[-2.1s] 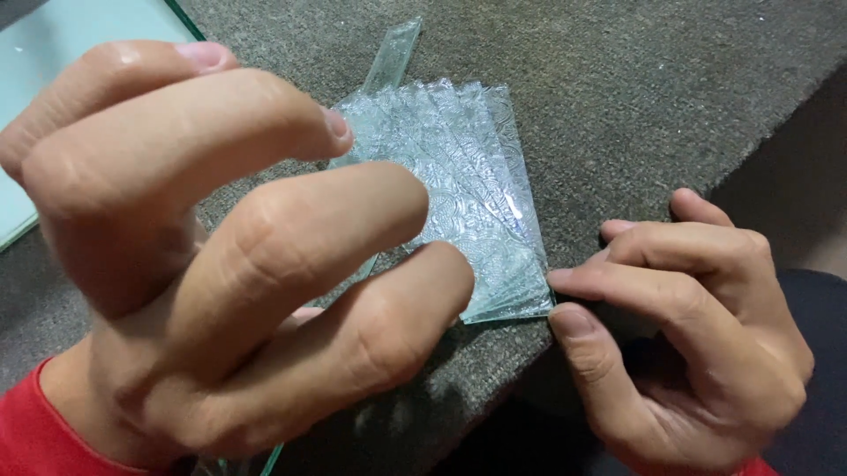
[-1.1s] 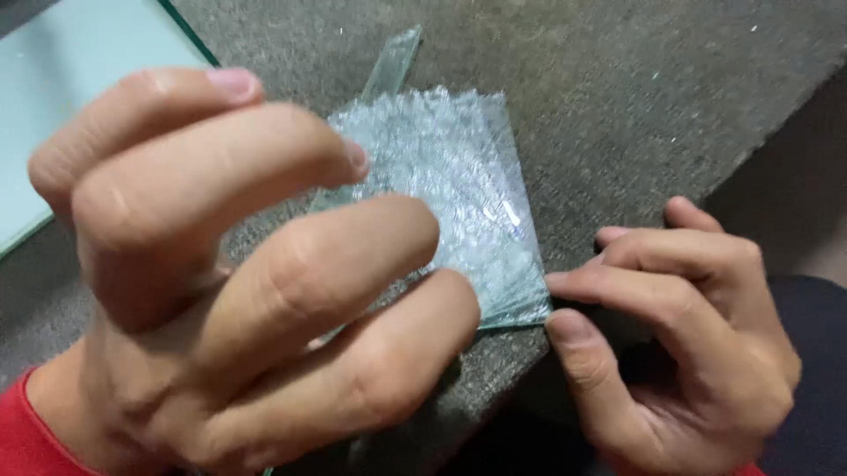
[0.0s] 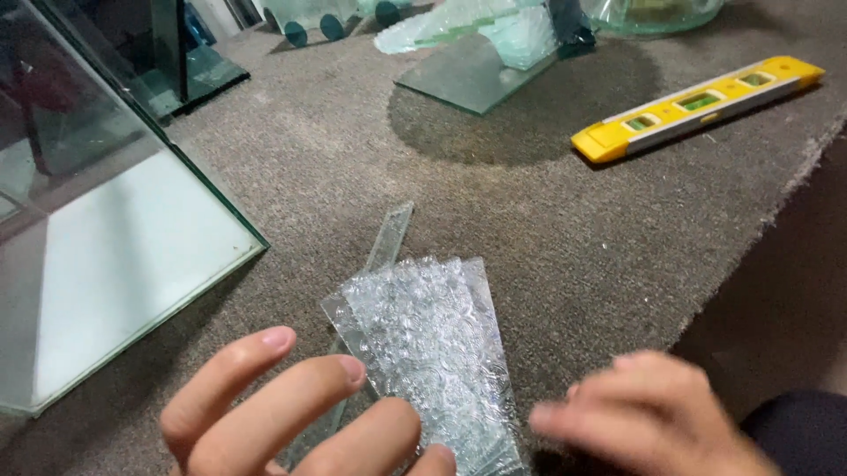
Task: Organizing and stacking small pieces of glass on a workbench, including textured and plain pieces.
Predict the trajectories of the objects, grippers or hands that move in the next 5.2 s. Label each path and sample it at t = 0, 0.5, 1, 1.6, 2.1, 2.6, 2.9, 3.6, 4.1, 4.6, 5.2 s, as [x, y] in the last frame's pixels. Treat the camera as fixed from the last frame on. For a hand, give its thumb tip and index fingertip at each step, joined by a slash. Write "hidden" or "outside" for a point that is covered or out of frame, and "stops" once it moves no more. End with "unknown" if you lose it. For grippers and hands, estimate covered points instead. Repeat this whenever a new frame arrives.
left hand: [410, 401]/[423, 416] [417, 404]/[420, 399] [413, 396]/[421, 396] [388, 450]/[446, 445] outside/[432, 465] outside/[422, 427] outside/[424, 428] outside/[411, 435] [367, 456]/[397, 445] [363, 466]/[396, 468] [166, 275]/[242, 280]
right hand: [567, 431]/[530, 401] [532, 316]/[471, 283] [538, 315]/[472, 273] [537, 322]/[459, 282] [541, 323]/[452, 284] [548, 325]/[471, 286] [549, 410]/[526, 384] [527, 423]/[500, 406] [548, 448]/[524, 447] [547, 447]/[526, 444] [568, 325]/[527, 282]

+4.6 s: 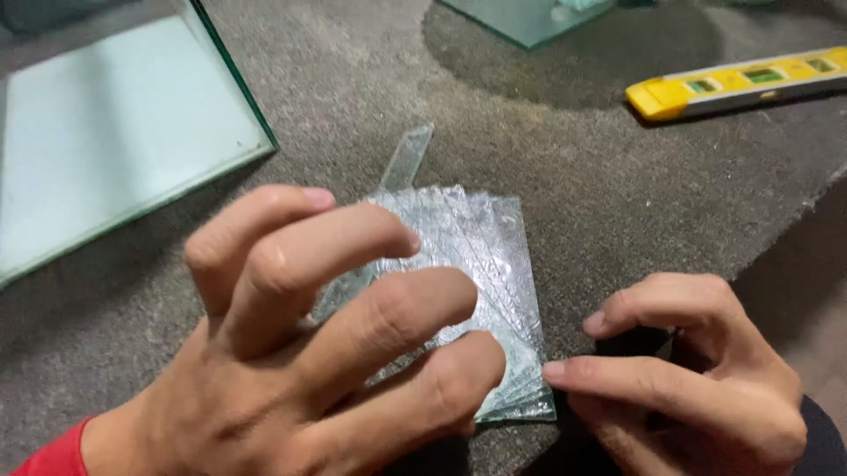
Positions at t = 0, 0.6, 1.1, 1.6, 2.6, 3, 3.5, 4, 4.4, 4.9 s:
fanned stack of textured glass strips: [470, 291] [452, 273] [452, 273] [452, 273] [458, 249] [456, 248] [455, 234] [455, 257] [452, 232] [457, 227]
left hand: [449, 352]/[464, 365] [184, 134]/[260, 168] [192, 241]/[200, 214] [189, 224]/[181, 188] [398, 156]/[378, 142] [400, 161]/[381, 146] [404, 138]/[374, 133] [393, 167]/[336, 160] [449, 148]/[435, 149] [464, 149]/[449, 159]
right hand: [577, 378]/[556, 372] [611, 268]/[571, 221] [619, 281]/[585, 253] [602, 211]/[565, 191] [470, 218]/[442, 191] [467, 219]/[442, 189] [480, 206]/[452, 180] [508, 182]/[481, 173] [503, 184]/[472, 166] [495, 178]/[471, 164]

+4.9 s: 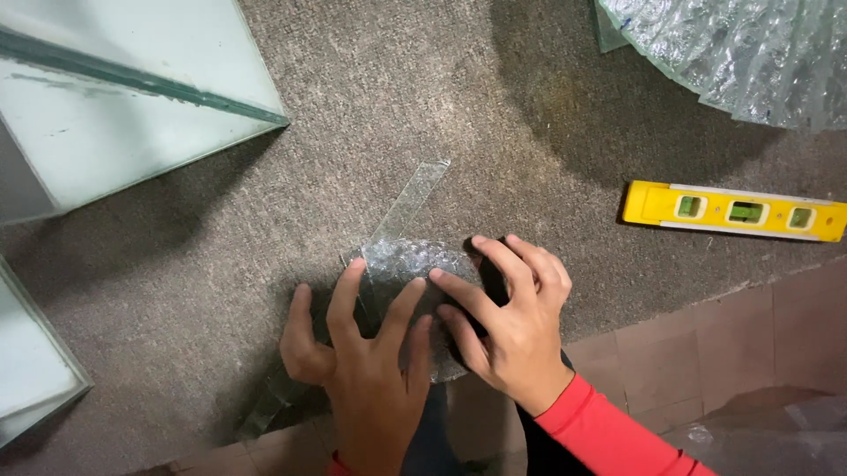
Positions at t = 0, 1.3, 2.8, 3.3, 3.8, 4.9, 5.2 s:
left hand: [425, 314]/[419, 289] [383, 426]/[357, 415] [435, 383]/[405, 380] [439, 380]/[407, 381] [440, 378]/[406, 381] [431, 384]/[404, 379] [441, 379]/[404, 381]
right hand: [448, 301]/[438, 277] [507, 269]/[497, 238] [500, 285]/[486, 263] [502, 281]/[486, 262] [501, 282]/[487, 262] [500, 285]/[486, 260] [498, 284]/[479, 259]

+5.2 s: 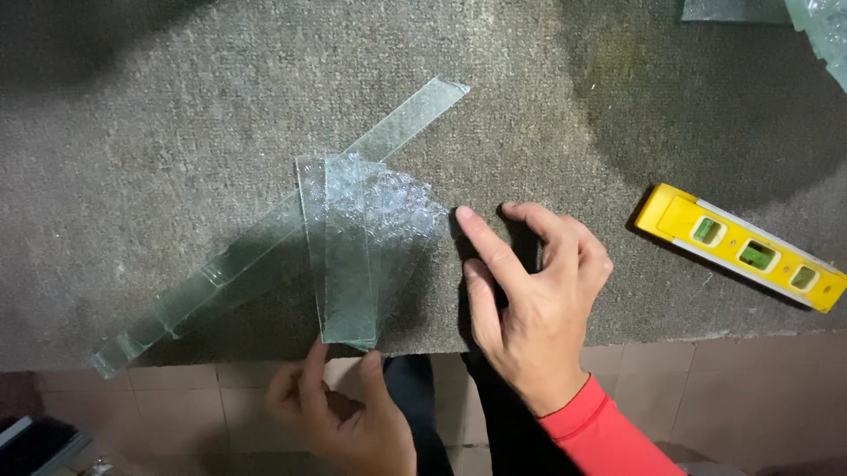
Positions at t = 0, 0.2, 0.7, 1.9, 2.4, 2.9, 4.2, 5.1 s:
right hand: [475, 255]/[463, 218] [471, 250]/[450, 215] [468, 248]/[446, 211] [443, 260]/[436, 219] [443, 260]/[434, 214] [445, 262]/[435, 219] [454, 274]/[479, 214] [445, 287]/[472, 231]

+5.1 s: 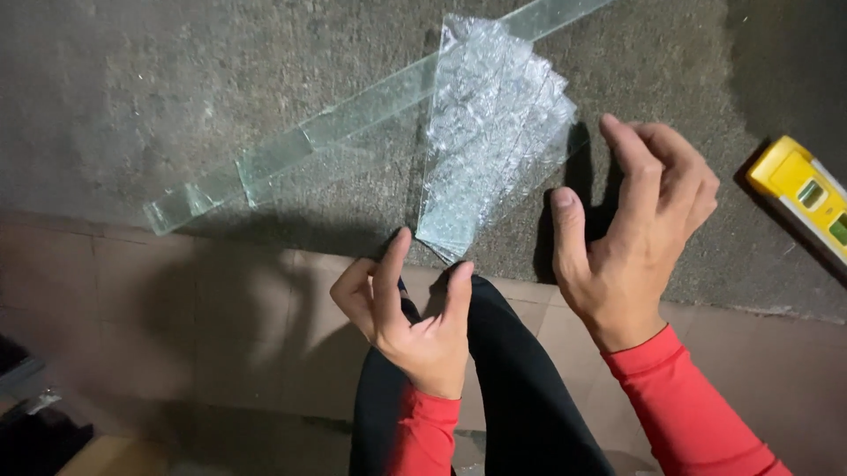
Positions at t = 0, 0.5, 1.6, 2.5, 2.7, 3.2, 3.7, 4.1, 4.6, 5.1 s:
right hand: [568, 184]/[612, 126] [593, 173]/[612, 117] [570, 114]/[576, 65] [561, 115]/[565, 76] [560, 116]/[565, 74] [560, 114]/[578, 74] [559, 120]/[575, 86] stops

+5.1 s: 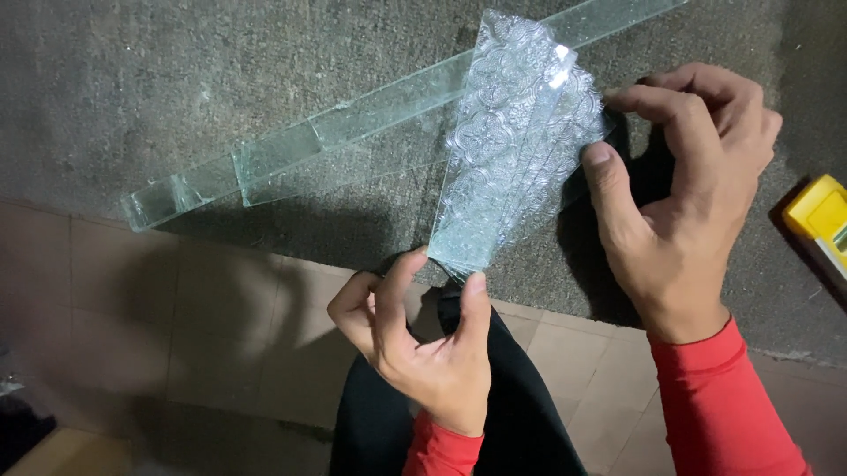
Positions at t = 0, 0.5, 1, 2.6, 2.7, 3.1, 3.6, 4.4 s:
fanned stack of textured glass strips: [512, 140] [514, 141] [512, 142] [510, 145] [510, 145] [510, 145] [513, 163] [524, 166]
left hand: [473, 269]/[420, 256] [471, 268]/[422, 256] [474, 267]/[422, 255] [398, 287]/[384, 269] [401, 291]/[387, 271] [390, 255]/[401, 250] [404, 252]/[408, 250] [418, 242]/[414, 250]
right hand: [595, 138]/[617, 104] [597, 137]/[616, 103] [600, 137]/[619, 99] [691, 102]/[678, 63] [682, 108]/[671, 65] [657, 127]/[644, 83] unknown

